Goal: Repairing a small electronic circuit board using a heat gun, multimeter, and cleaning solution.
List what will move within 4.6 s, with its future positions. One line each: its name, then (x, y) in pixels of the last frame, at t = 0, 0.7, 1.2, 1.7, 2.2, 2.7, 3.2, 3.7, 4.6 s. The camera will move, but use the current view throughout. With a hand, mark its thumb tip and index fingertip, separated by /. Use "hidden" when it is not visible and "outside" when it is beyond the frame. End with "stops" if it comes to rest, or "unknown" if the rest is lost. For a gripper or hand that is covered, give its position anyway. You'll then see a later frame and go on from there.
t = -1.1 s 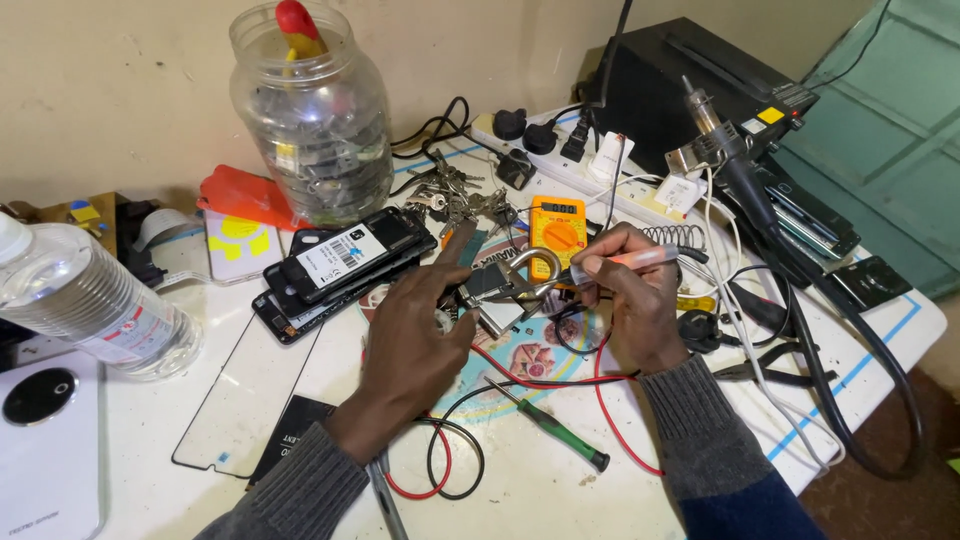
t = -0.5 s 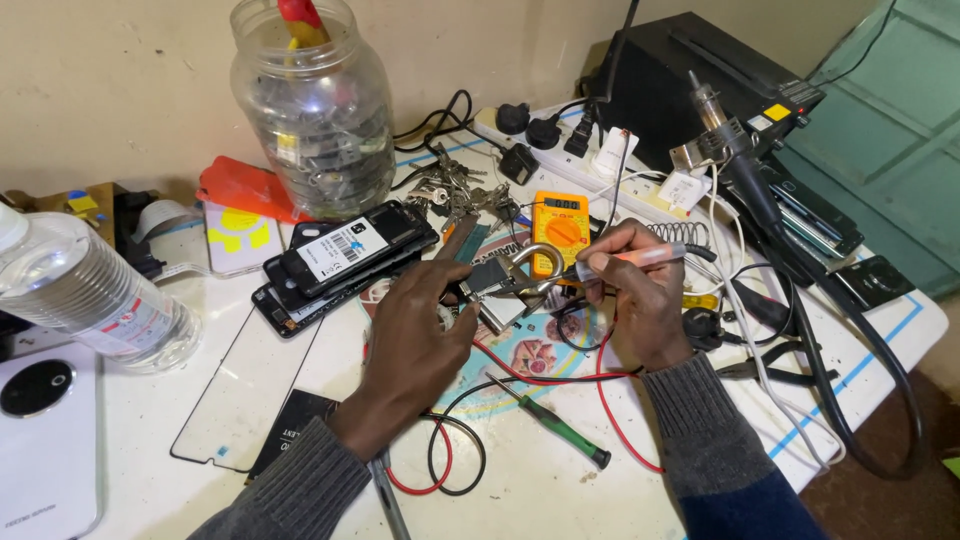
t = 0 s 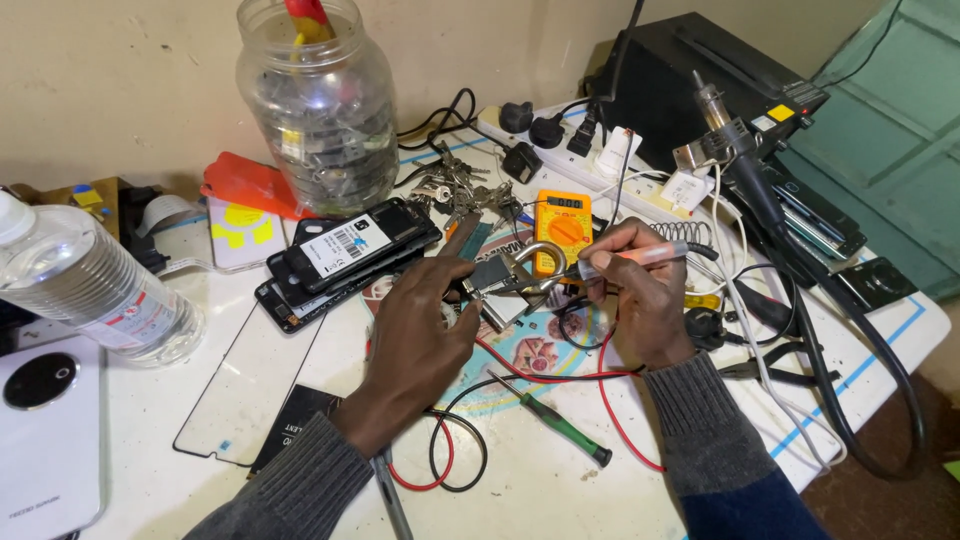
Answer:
soldering iron with orange and grey handle: (636, 256) (637, 257) (635, 256) (635, 256) (693, 282) (713, 319) (660, 294) (650, 302) (640, 303)
left hand: (472, 303)/(472, 265) (472, 302)/(474, 262) (472, 303)/(474, 263) (472, 302)/(473, 262) (469, 304)/(477, 270) (474, 293)/(480, 266) (473, 282)/(478, 262) stops
right hand: (596, 257)/(588, 252) (597, 257)/(587, 253) (594, 258)/(585, 254) (594, 258)/(584, 253) (663, 282)/(645, 274) (675, 311)/(666, 304) (607, 289)/(613, 276) (598, 302)/(609, 286) (590, 304)/(601, 289)

